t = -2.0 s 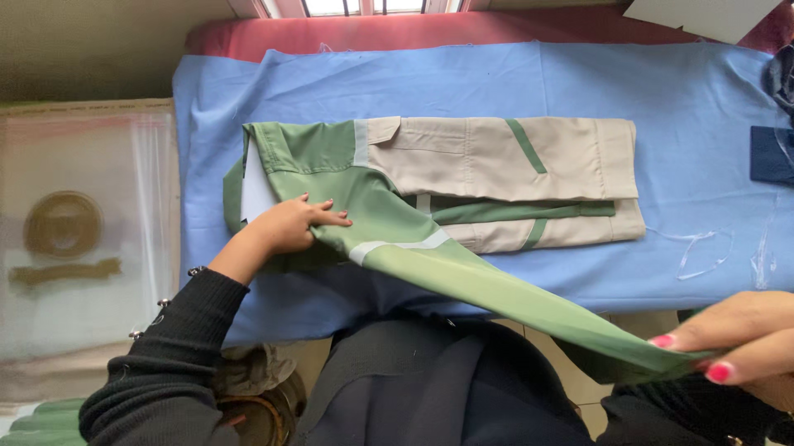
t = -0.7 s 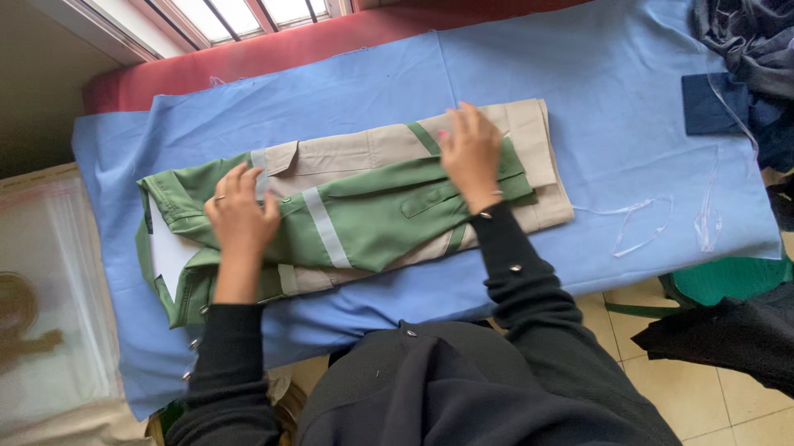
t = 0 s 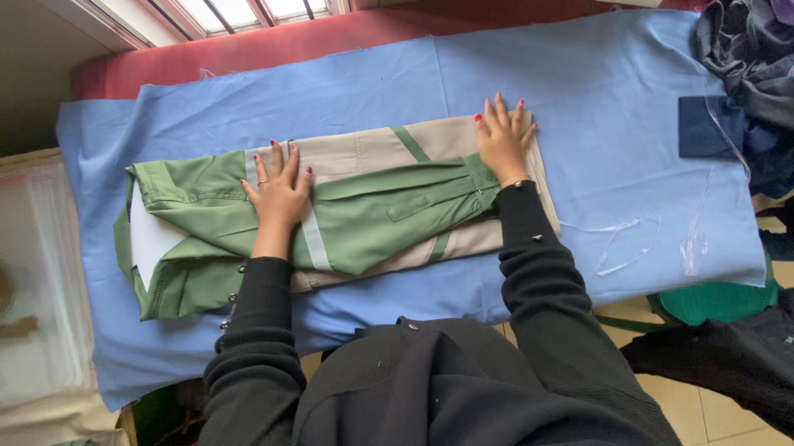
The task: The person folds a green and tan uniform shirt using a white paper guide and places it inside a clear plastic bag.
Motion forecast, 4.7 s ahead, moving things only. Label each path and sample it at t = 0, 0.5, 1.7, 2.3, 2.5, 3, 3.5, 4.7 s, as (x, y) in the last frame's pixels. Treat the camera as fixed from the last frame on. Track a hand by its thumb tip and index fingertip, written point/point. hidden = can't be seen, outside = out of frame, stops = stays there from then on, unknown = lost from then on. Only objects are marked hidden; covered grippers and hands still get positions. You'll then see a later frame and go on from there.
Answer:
green and tan uniform shirt: (347, 211) (320, 205) (326, 218) (322, 212) (325, 216) (320, 225) (322, 217) (243, 235)
left hand: (310, 171)/(295, 146) (281, 189)/(258, 166) (513, 167)/(493, 148) (479, 143)/(477, 98) (501, 149)/(503, 122) (494, 169)/(496, 138) (500, 165)/(456, 144) (214, 262)/(174, 249)
right hand: (479, 117)/(491, 95) (496, 184)/(546, 158) (503, 194)/(520, 173) (465, 195)/(471, 180) (465, 199)/(468, 183) (485, 227)/(509, 207) (431, 283)/(435, 269) (180, 241)/(154, 210)

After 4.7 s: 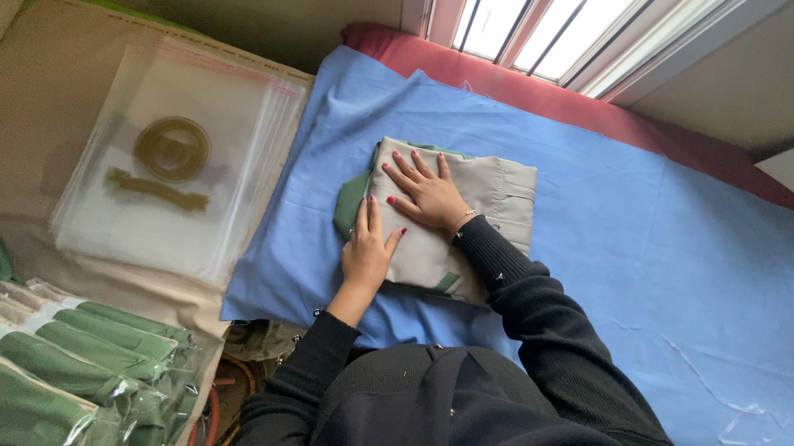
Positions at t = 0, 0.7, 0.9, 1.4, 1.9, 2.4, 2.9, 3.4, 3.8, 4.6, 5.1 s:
green and tan uniform shirt: (440, 223) (430, 210) (444, 201) (606, 188) (548, 238) (540, 227) (539, 229) (563, 246) stops
clear plastic bag with gold logo: (176, 161) (176, 161) (176, 161) (176, 161) (176, 161) (176, 161) (176, 161) (176, 161) (182, 147) (441, 158) (414, 186)
left hand: (399, 231)/(372, 201) (384, 247)/(349, 235) (397, 230)/(364, 206) (505, 228)/(519, 232) (460, 249)/(451, 229) (485, 252)/(484, 244) (477, 247)/(466, 231) (387, 203)/(387, 197) (224, 188)/(212, 180) (382, 229)/(380, 223) (382, 212)/(374, 192)
right hand: (392, 199)/(387, 162) (383, 155)/(395, 133) (422, 133)/(431, 93) (660, 266)/(680, 261) (587, 312)/(617, 295) (579, 287)/(577, 271) (590, 279)/(613, 273) (614, 271)/(637, 254) (391, 266)/(387, 244) (581, 225)/(509, 181) (467, 261)/(462, 250)

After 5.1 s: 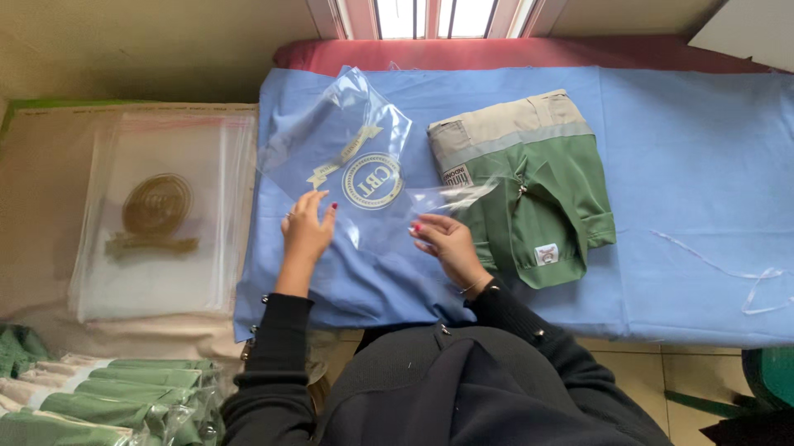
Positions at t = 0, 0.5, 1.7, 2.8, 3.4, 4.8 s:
green and tan uniform shirt: (524, 186) (524, 186) (524, 200) (572, 224) (592, 251) (598, 233)
clear plastic bag with gold logo: (370, 180) (367, 204) (363, 207) (348, 196) (466, 141) (578, 168)
left hand: (335, 207)/(325, 192) (371, 228)/(348, 195) (486, 156)/(467, 125) (347, 300)/(358, 268) (480, 234)/(488, 216) (516, 212)/(499, 192)
right hand: (423, 228)/(419, 220) (525, 232)/(504, 215) (519, 133)/(513, 108) (550, 177)/(539, 156) (585, 223)/(580, 204) (578, 166)/(587, 151)

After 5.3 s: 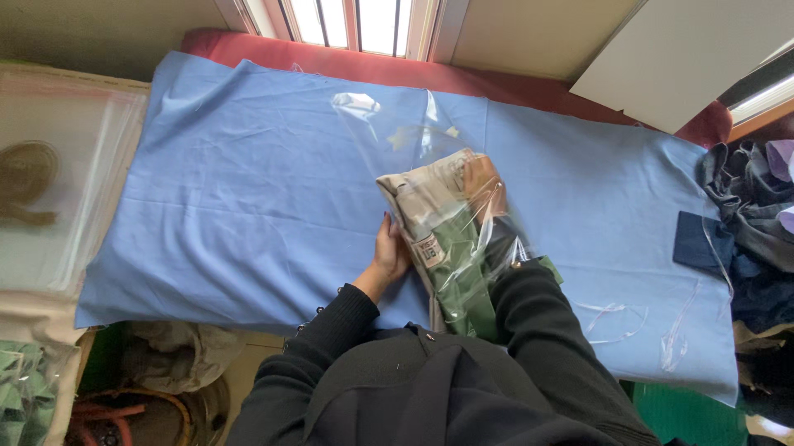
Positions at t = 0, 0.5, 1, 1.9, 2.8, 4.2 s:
green and tan uniform shirt: (453, 242) (443, 239) (428, 228) (437, 218) (432, 194) (439, 168)
clear plastic bag with gold logo: (434, 192) (418, 191) (412, 184) (421, 176) (423, 166) (435, 150)
left hand: (387, 215)/(418, 210) (387, 224)/(412, 228) (413, 275)/(415, 264) (397, 311)/(413, 281) (441, 282)/(441, 275) (449, 238)/(443, 215)
right hand: (466, 164)/(468, 156) (383, 213)/(405, 170) (401, 184)/(406, 159) (467, 287)/(467, 269) (456, 261)/(446, 243) (517, 217)/(519, 213)

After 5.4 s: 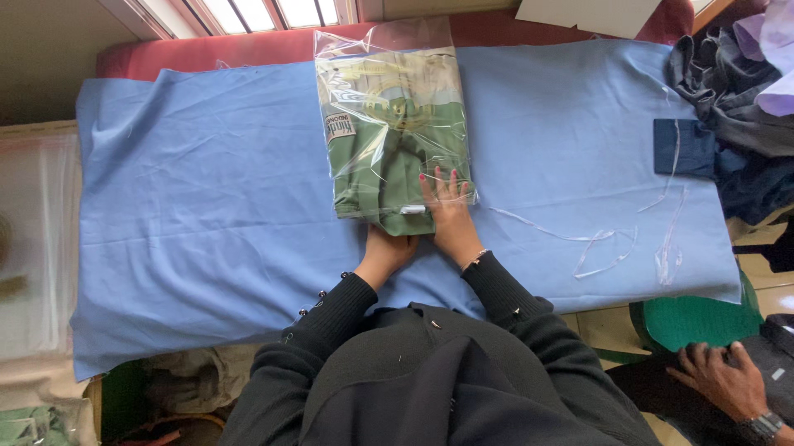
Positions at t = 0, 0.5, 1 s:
green and tan uniform shirt: (397, 139) (397, 132) (393, 114)
left hand: (416, 229)/(414, 209) (418, 230)/(414, 211) (434, 209)/(425, 201)
right hand: (436, 214)/(421, 178) (428, 198)/(411, 171) (459, 207)/(452, 178)

